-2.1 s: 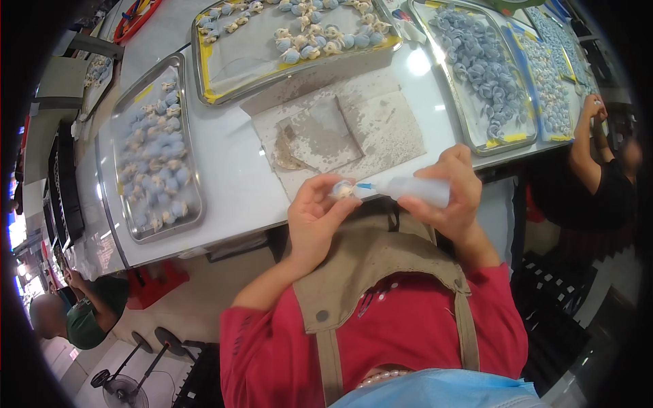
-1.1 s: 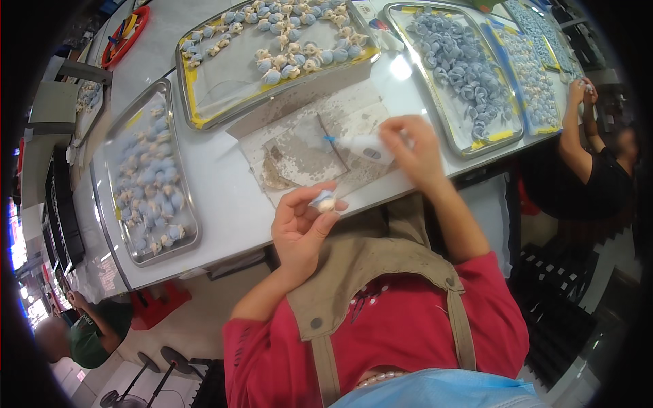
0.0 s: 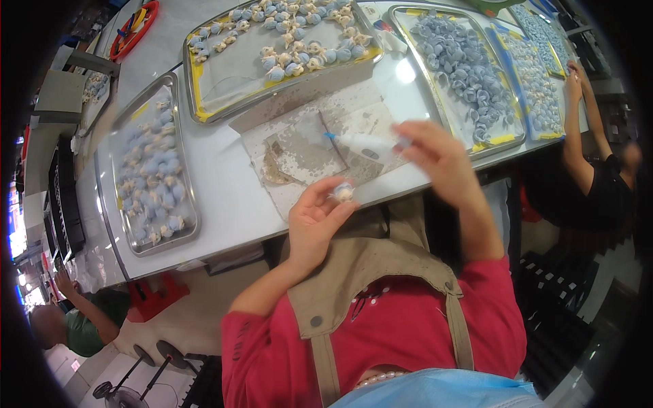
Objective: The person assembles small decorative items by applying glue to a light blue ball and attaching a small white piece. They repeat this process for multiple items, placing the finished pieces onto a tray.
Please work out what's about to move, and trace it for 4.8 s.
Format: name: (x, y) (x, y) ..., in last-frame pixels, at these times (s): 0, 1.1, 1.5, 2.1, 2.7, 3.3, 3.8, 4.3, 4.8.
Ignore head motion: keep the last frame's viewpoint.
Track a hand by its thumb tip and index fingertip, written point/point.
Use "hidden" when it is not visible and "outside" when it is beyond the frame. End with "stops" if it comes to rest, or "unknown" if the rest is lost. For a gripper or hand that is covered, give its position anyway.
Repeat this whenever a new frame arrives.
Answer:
small blue and cream doll head: (343, 192) (337, 199) (339, 200) (340, 207) (338, 203) (335, 210) (338, 200) (334, 201) (347, 216)
light blue shell cap: (403, 144) (343, 196) (343, 197) (344, 205) (340, 200) (338, 207) (341, 198) (336, 200) (348, 216)
left hand: (348, 206)/(342, 179) (344, 210)/(337, 179) (343, 211)/(340, 183) (344, 216)/(343, 193) (344, 217)/(333, 181) (341, 220)/(336, 194) (345, 215)/(340, 182) (338, 211)/(338, 188) (346, 234)/(347, 198)
right hand: (403, 155)/(398, 128) (358, 208)/(358, 198) (358, 210)/(359, 200) (361, 216)/(358, 206) (356, 215)/(358, 203) (356, 221)/(354, 209) (357, 212)/(356, 202) (354, 212)/(353, 201) (354, 233)/(333, 192)

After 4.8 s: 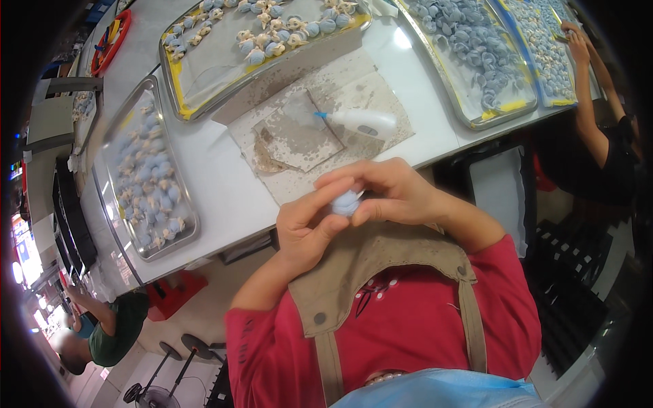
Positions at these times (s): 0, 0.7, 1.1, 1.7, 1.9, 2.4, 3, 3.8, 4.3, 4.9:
white glue bottle with blue nozzle: (366, 122) (366, 122) (366, 122) (366, 122) (366, 122) (366, 122) (366, 122) (414, 171) (401, 189) (406, 180)
small blue and cream doll head: (346, 203) (348, 212) (348, 206) (352, 204) (351, 207) (143, 126) hidden hidden hidden hidden
light blue shell cap: (347, 203) (348, 213) (348, 207) (352, 205) (351, 208) (143, 126) hidden hidden hidden hidden
small blue and cream doll head: hidden hidden hidden hidden hidden hidden (185, 47) (329, 182) stops
left hand: (346, 224)/(344, 182) (348, 225)/(354, 201) (347, 218)/(351, 192) (346, 214)/(352, 193) (348, 215)/(359, 194) (146, 129)/(137, 120) (184, 53)/(183, 42) (341, 194)/(329, 165) stops
right hand: (354, 221)/(328, 178) (356, 226)/(334, 195) (354, 220)/(333, 187) (356, 220)/(334, 185) (357, 225)/(334, 190) (373, 113)/(369, 95) (378, 118)/(381, 94) (403, 183)/(420, 151) (383, 200)/(407, 171) (391, 187)/(412, 162)

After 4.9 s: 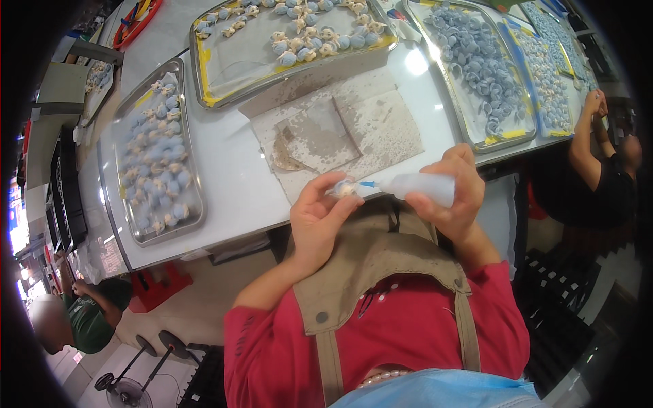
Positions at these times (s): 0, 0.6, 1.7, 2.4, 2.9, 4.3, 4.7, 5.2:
white glue bottle with blue nozzle: (420, 188) (422, 183) (378, 119) stops
small blue and cream doll head: (344, 189) (343, 187) (359, 183) (352, 183) (355, 194) (369, 213) (332, 171) hidden
light blue shell cap: hidden hidden hidden (357, 182) (358, 192) (369, 214) (332, 171) hidden
left hand: (351, 201)/(342, 173) (345, 198)/(339, 173) (362, 196)/(357, 168) (359, 197)/(353, 163) (360, 203)/(362, 180) (369, 226)/(376, 204) (319, 179)/(316, 155) (206, 53)/(199, 40)
right hand: (405, 194)/(426, 173) (408, 187)/(427, 166) (458, 73)/(461, 68) (373, 197)/(374, 183) (376, 198)/(375, 193) (375, 230)/(361, 194) (359, 182)/(357, 150) (407, 111)/(406, 97)

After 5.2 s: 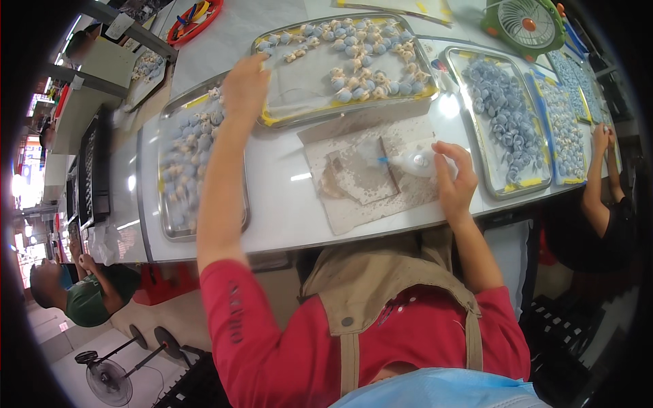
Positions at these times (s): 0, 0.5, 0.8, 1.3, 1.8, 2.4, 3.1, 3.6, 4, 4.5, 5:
white glue bottle with blue nozzle: (417, 162) (417, 164) (424, 172) (455, 210) (444, 227) (447, 223) (444, 191) (420, 164) stops
small blue and cream doll head: (291, 57) (305, 89) (373, 207) (383, 212) (380, 219) (380, 217) (379, 215) (390, 220) (399, 219) (397, 216) (395, 213)
light blue shell cap: hidden hidden hidden hidden hidden hidden hidden hidden (502, 133) (415, 223) (400, 212)
left hand: (265, 74)/(260, 60) (305, 90)/(307, 81) (364, 207)/(368, 188) (383, 222)/(384, 199) (384, 229)/(380, 203) (383, 228)/(378, 204) (378, 225)/(373, 201) (387, 232)/(385, 205) (398, 230)/(397, 206) (390, 212)/(400, 198) (393, 220)/(397, 198)
right hand: (440, 158)/(441, 145) (419, 174)/(427, 154) (422, 183)/(433, 166) (451, 216)/(461, 198) (429, 235)/(451, 216) (433, 229)/(453, 213) (437, 196)/(449, 185) (490, 145)/(495, 143) (495, 141)/(497, 140) (403, 224)/(404, 207) (407, 226)/(410, 213)

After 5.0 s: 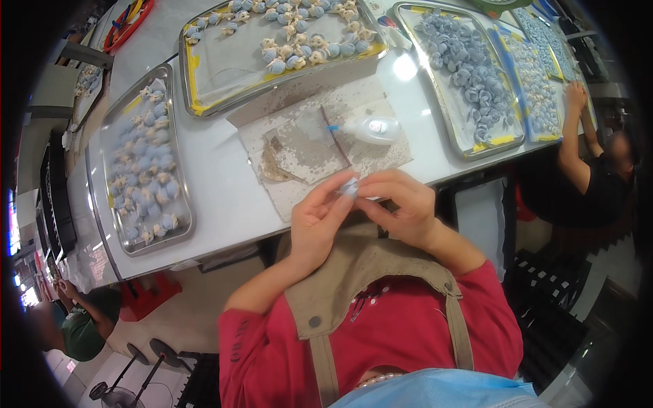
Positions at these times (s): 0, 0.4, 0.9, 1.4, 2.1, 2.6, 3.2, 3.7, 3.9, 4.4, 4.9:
white glue bottle with blue nozzle: (372, 130) (372, 130) (372, 130) (372, 130) (372, 130) (372, 130) (372, 130) (372, 130) (372, 130) (375, 139) (416, 193)
small blue and cream doll head: (348, 189) (349, 189) (350, 195) (356, 214) (357, 217) (249, 157) hidden hidden hidden hidden hidden
light blue shell cap: (353, 188) (352, 187) (353, 194) (356, 214) (357, 218) (249, 157) hidden hidden hidden hidden hidden
small blue and cream doll head: hidden hidden hidden hidden hidden hidden hidden (266, 39) (269, 38) (299, 165) (334, 195)
left hand: (347, 198)/(350, 172) (349, 199)/(349, 171) (349, 206)/(352, 181) (354, 228)/(356, 199) (353, 227)/(361, 205) (252, 170)/(243, 147) (257, 45)/(268, 30) (245, 50)/(252, 29) (265, 44)/(273, 28) (303, 171)/(294, 141) (341, 208)/(333, 181)
right hand: (364, 202)/(364, 188) (367, 201)/(370, 191) (367, 204)/(370, 188) (364, 221)/(348, 187) (364, 227)/(352, 195) (367, 175)/(362, 150) (395, 140)/(393, 132) (389, 129)/(390, 112) (389, 130)/(391, 113) (376, 151)/(384, 130) (404, 204)/(422, 176)

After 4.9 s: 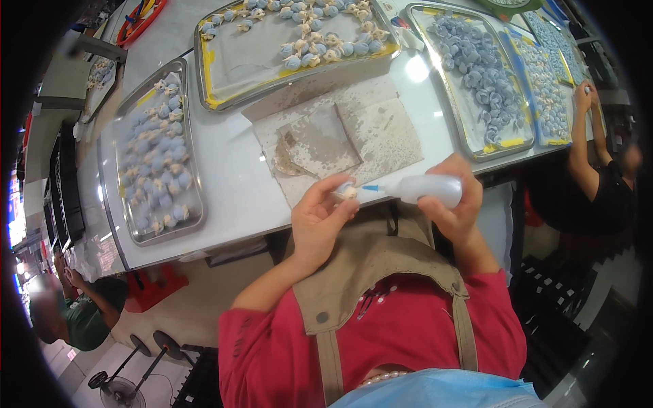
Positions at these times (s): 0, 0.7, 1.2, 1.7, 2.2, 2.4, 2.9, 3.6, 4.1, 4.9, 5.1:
white glue bottle with blue nozzle: (426, 190) (415, 197) (416, 193) (416, 152) (388, 124) stops
small blue and cream doll head: (346, 191) (346, 194) (347, 192) (342, 189) (352, 193) (359, 193) (361, 194) (364, 187) (361, 192) (363, 197) (368, 204)
light blue shell cap: hidden hidden hidden hidden hidden hidden (480, 100) (384, 193) (365, 191) (366, 196) (369, 204)
left hand: (353, 204)/(345, 177) (354, 206)/(347, 179) (351, 201)/(344, 179) (343, 201)/(336, 176) (353, 203)/(346, 177) (359, 204)/(355, 179) (363, 205)/(358, 180) (371, 205)/(363, 170) (367, 206)/(363, 173) (365, 206)/(367, 183) (371, 214)/(373, 186)
right hand: (414, 201)/(433, 174) (399, 202)/(424, 184) (401, 197)/(424, 181) (413, 149)/(420, 143) (467, 110)/(470, 110) (481, 102)/(487, 101) (479, 101)/(483, 92) (392, 197)/(393, 178) (380, 203)/(382, 191) (382, 204)/(383, 192) (379, 205)/(377, 172)

